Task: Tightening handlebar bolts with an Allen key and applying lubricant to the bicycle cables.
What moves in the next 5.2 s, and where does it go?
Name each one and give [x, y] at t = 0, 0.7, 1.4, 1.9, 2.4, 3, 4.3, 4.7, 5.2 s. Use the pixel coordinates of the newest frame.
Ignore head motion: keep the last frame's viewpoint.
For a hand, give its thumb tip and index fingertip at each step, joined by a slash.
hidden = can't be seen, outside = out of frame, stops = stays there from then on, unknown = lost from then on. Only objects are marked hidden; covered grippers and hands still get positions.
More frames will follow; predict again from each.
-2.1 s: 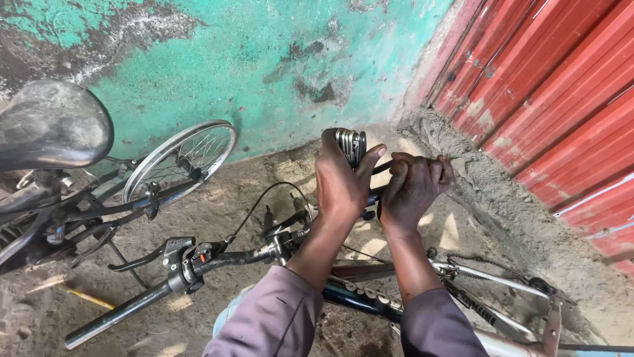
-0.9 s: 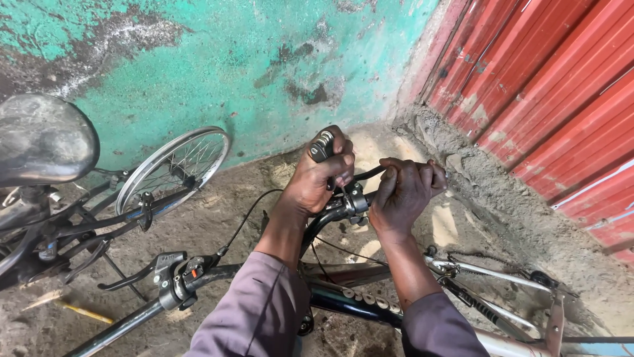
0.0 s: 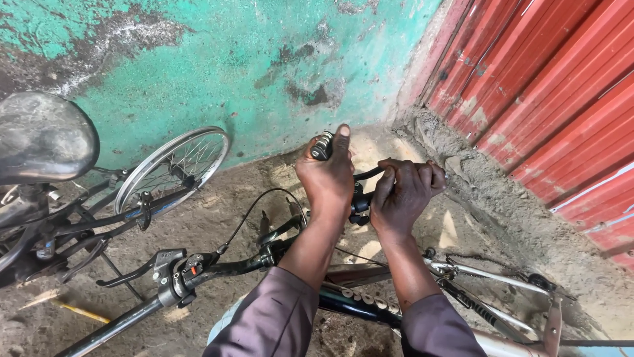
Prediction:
folding Allen key set: [323, 147] [329, 151] [322, 141] [329, 143] [293, 131] [311, 173] [320, 177] [344, 256] outside
black and silver bicycle frame with handlebar: [359, 304] [357, 303] [359, 305] [359, 303] [356, 300] [357, 303] [357, 296] [357, 297] [357, 290]
thin bicycle cable: [359, 256] [359, 256] [359, 256] [359, 256] [359, 256] [359, 256] [359, 256] [347, 252] [336, 248]
left hand: [336, 132]/[340, 145] [345, 137]/[352, 149] [343, 131]/[336, 140] [353, 146]/[338, 152] [306, 104]/[295, 120] [334, 174]/[317, 173] [344, 179]/[329, 177] [368, 241]/[363, 226] [301, 176]/[307, 178]
right hand: [391, 166]/[379, 166] [390, 167]/[378, 168] [386, 166]/[376, 166] [387, 169]/[376, 169] [338, 202]/[359, 168] [360, 204]/[363, 182] [359, 206]/[365, 176] [357, 210]/[363, 176] [354, 213]/[368, 172]

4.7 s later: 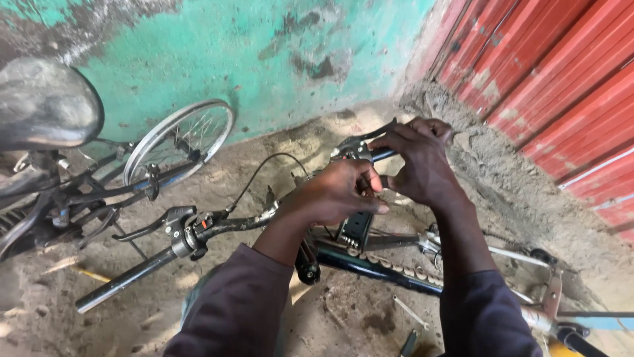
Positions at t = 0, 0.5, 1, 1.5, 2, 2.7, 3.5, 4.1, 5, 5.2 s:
folding Allen key set: [355, 226] [338, 354] hidden hidden hidden hidden hidden hidden hidden hidden
left hand: [379, 210]/[374, 197] [312, 147]/[318, 150] [318, 160]/[322, 167] [316, 166]/[316, 162] [311, 164]/[312, 161] [309, 166]/[311, 161] [304, 164]/[306, 160] [319, 170]/[319, 182] stops
right hand: [368, 182]/[375, 147] [365, 184]/[380, 142] [364, 179]/[389, 154] [365, 179]/[391, 155] [371, 177]/[393, 159] [367, 175]/[387, 158] [360, 180]/[383, 157] [365, 195]/[385, 156] stops

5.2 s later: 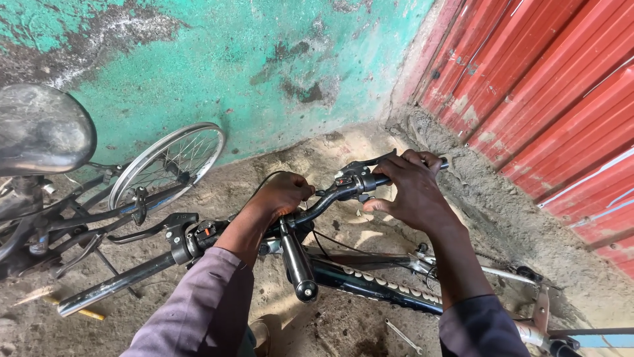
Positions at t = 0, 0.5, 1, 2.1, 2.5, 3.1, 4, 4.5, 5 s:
thin bicycle cable: [341, 245] [340, 245] [342, 246] [342, 247] [342, 248] [343, 246] [344, 243] [346, 243] [348, 233]
right hand: [359, 213]/[375, 178] [357, 213]/[373, 179] [364, 212]/[377, 180] [371, 200]/[377, 178] [353, 213]/[374, 180] [356, 200]/[375, 181] [357, 199]/[375, 180] [357, 200]/[375, 180] [353, 215]/[374, 179]

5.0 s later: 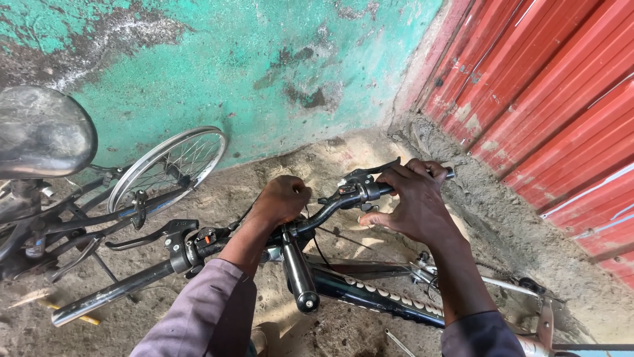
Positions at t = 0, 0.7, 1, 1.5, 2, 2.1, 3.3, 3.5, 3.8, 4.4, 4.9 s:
thin bicycle cable: [349, 240] [347, 252] [345, 252] [345, 255] [345, 255] [345, 254] [344, 254] [344, 255] [341, 256] [349, 262] [348, 260]
left hand: [308, 193]/[306, 203] [312, 203]/[311, 212] [314, 201]/[312, 210] [316, 199]/[314, 209] [315, 200]/[314, 210] [315, 201]/[314, 210] [315, 201]/[314, 209] [315, 201]/[316, 209] [316, 201]/[315, 207] [324, 203]/[321, 206] [323, 199]/[320, 206]
right hand: [355, 222]/[376, 187] [363, 220]/[376, 187] [364, 226]/[378, 189] [372, 210]/[378, 188] [373, 211]/[380, 187] [370, 215]/[379, 188] [364, 227]/[378, 191] [376, 209]/[382, 187] [372, 220]/[386, 193] [383, 229]/[397, 200] [387, 219]/[397, 202]

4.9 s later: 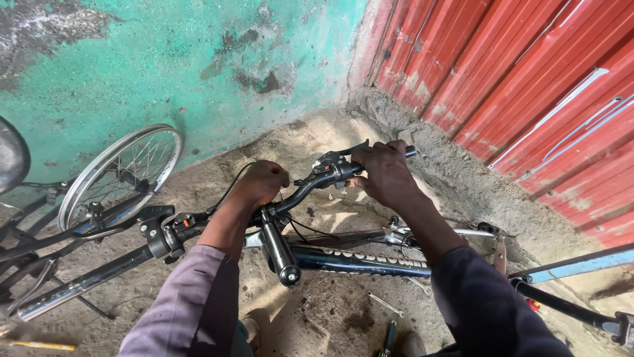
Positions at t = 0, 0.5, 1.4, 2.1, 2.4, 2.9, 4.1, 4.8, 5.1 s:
black and silver bicycle frame with handlebar: [340, 261] [338, 258] [339, 259] [342, 259] [343, 259] [345, 255] [336, 214] [323, 242] [311, 259]
thin bicycle cable: [321, 232] [318, 230] [320, 230] [320, 230] [320, 230] [312, 215] stops
left hand: [288, 178]/[286, 185] [289, 174]/[286, 182] [282, 174]/[282, 181] [279, 172]/[279, 178] [278, 172]/[278, 178] [316, 187]/[305, 172] [247, 128]/[234, 142] [230, 171]/[233, 196] [222, 185]/[226, 206]
right hand: [350, 186]/[356, 168] [332, 196]/[354, 167] [334, 187]/[357, 174] [333, 186]/[358, 174] [333, 189]/[360, 174] [349, 187]/[352, 148] [347, 235]/[340, 219] [333, 261]/[326, 241] [332, 270]/[327, 254]

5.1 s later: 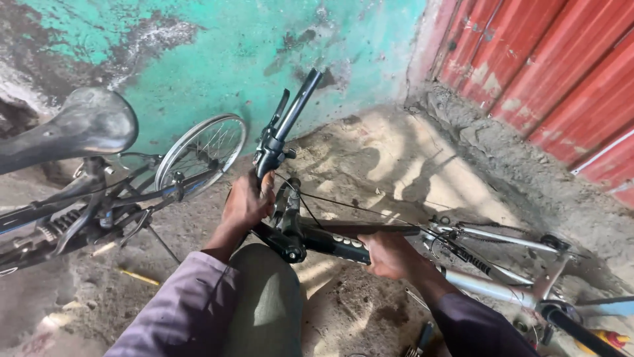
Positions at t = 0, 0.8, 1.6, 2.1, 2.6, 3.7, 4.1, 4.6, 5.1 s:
black and silver bicycle frame with handlebar: [340, 247] [336, 249] [372, 266] stops
thin bicycle cable: [345, 205] [345, 205] [346, 189] [346, 180] [346, 229] [450, 214] [459, 222] [420, 202] [395, 214]
left hand: [271, 172]/[273, 191] [329, 183]/[306, 162] [408, 229]/[404, 214] [397, 209]/[426, 194] [425, 231]/[422, 242] [412, 215]/[401, 230] [395, 233]/[387, 234] [361, 196]/[358, 205] [385, 215]/[381, 214]
right hand: [372, 267]/[370, 250] [374, 243]/[362, 237] [441, 241]/[439, 251] [452, 246]/[449, 239] [504, 226]/[499, 224] [540, 227]/[532, 226] [543, 232]/[538, 235] [511, 223]/[509, 228] [405, 221]/[408, 208]

